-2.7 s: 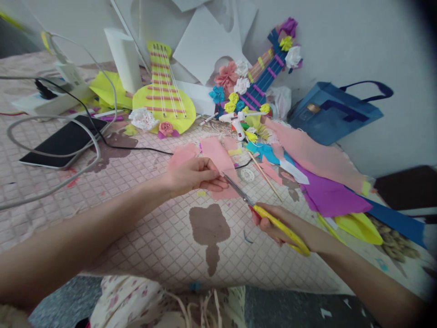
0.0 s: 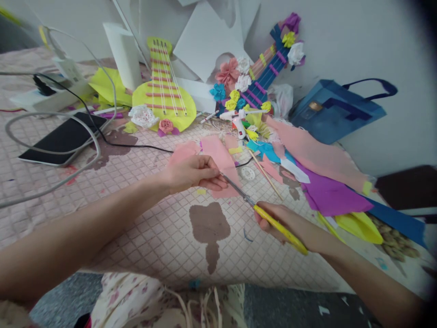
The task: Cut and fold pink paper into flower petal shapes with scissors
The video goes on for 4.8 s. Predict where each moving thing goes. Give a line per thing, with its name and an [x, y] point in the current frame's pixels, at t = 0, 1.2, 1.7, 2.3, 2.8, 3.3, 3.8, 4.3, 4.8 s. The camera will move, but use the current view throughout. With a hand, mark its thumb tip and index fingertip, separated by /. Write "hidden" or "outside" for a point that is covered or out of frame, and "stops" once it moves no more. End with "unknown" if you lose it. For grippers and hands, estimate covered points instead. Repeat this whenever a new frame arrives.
yellow and red scissors: [260, 212] [261, 213] [261, 214] [263, 218] [258, 218] [255, 216] [255, 216] [254, 215] [251, 214]
right hand: [255, 224]/[261, 227] [254, 230]/[259, 228] [257, 226]/[264, 231] [263, 230]/[256, 234] [257, 229]/[251, 234] [254, 223]/[249, 231] [251, 226]/[250, 230] [249, 227]/[252, 231] [246, 217]/[251, 228]

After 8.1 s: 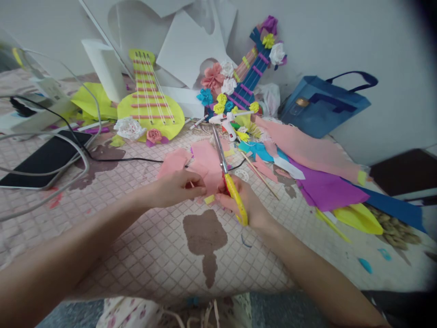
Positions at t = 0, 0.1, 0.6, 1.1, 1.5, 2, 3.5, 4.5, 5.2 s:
yellow and red scissors: [227, 179] [230, 177] [238, 184] [242, 199] [243, 204] [240, 205] stops
small yellow paper piece: [210, 199] [212, 197] [210, 178] [202, 160] [200, 160] [201, 167] stops
left hand: [207, 193]/[203, 198] [212, 196]/[206, 203] [208, 182]/[202, 185] [199, 163]/[196, 167] [200, 164]/[193, 166] [201, 169]/[194, 172] stops
right hand: [215, 197]/[223, 191] [217, 194]/[224, 189] [231, 191]/[227, 192] [236, 208]/[234, 210] [236, 216]/[238, 216] [230, 216]/[235, 219] stops

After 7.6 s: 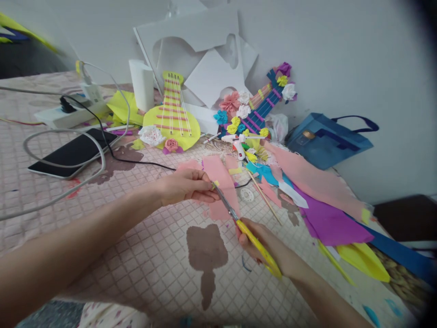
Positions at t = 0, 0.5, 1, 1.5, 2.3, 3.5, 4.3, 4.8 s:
yellow and red scissors: [242, 227] [243, 231] [254, 218] [274, 197] [282, 201] stops
small yellow paper piece: [216, 184] [207, 180] [199, 177] [198, 177] [197, 177] [196, 177] [196, 176] [202, 189]
left hand: [218, 188]/[210, 190] [203, 199]/[199, 200] [203, 190]/[195, 191] [203, 185]/[196, 186] [198, 180]/[192, 182] [198, 181]/[192, 183] [198, 183]/[192, 184] [204, 193]/[199, 193]
right hand: [232, 237]/[240, 241] [237, 242]/[242, 248] [249, 226]/[257, 220] [276, 202]/[280, 199] [209, 197]/[210, 196] [211, 207]/[209, 207] [228, 164]/[224, 165] [217, 208]/[212, 209]

